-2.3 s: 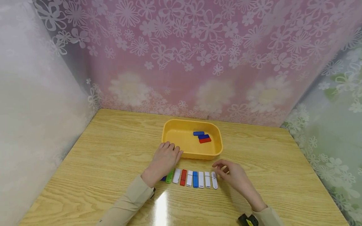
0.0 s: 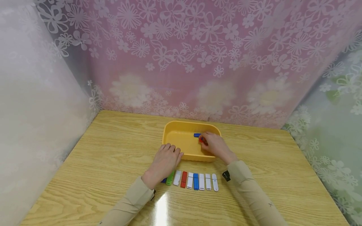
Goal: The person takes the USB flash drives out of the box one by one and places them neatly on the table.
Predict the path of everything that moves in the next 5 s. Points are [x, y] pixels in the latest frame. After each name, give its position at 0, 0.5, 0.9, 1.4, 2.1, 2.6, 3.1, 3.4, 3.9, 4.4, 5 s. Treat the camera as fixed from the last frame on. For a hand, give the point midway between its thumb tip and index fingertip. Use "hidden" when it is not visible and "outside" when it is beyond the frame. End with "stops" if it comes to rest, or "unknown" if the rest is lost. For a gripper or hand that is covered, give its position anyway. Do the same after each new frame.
red USB flash drive: [202, 141] [204, 137] [215, 140] [226, 163] [222, 180] stops
right hand: [205, 141] [205, 134] [217, 136] [227, 158] [223, 176] [226, 168] [222, 152] [215, 143] [206, 139] stops

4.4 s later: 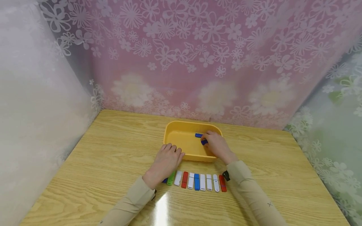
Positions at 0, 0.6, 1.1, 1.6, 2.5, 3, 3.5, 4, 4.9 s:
dark navy USB flash drive: [205, 142] [204, 141] [207, 139] [222, 151] [230, 181] [230, 184] stops
right hand: [207, 142] [205, 141] [207, 136] [224, 146] [231, 176] [231, 171] [227, 155] [210, 140] [203, 141]

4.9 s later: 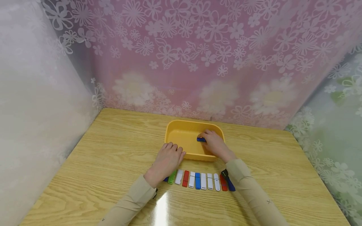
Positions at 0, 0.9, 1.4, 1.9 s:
blue USB flash drive: [202, 139] [204, 136] [220, 143] [237, 169]
right hand: [204, 140] [205, 135] [223, 140] [237, 163]

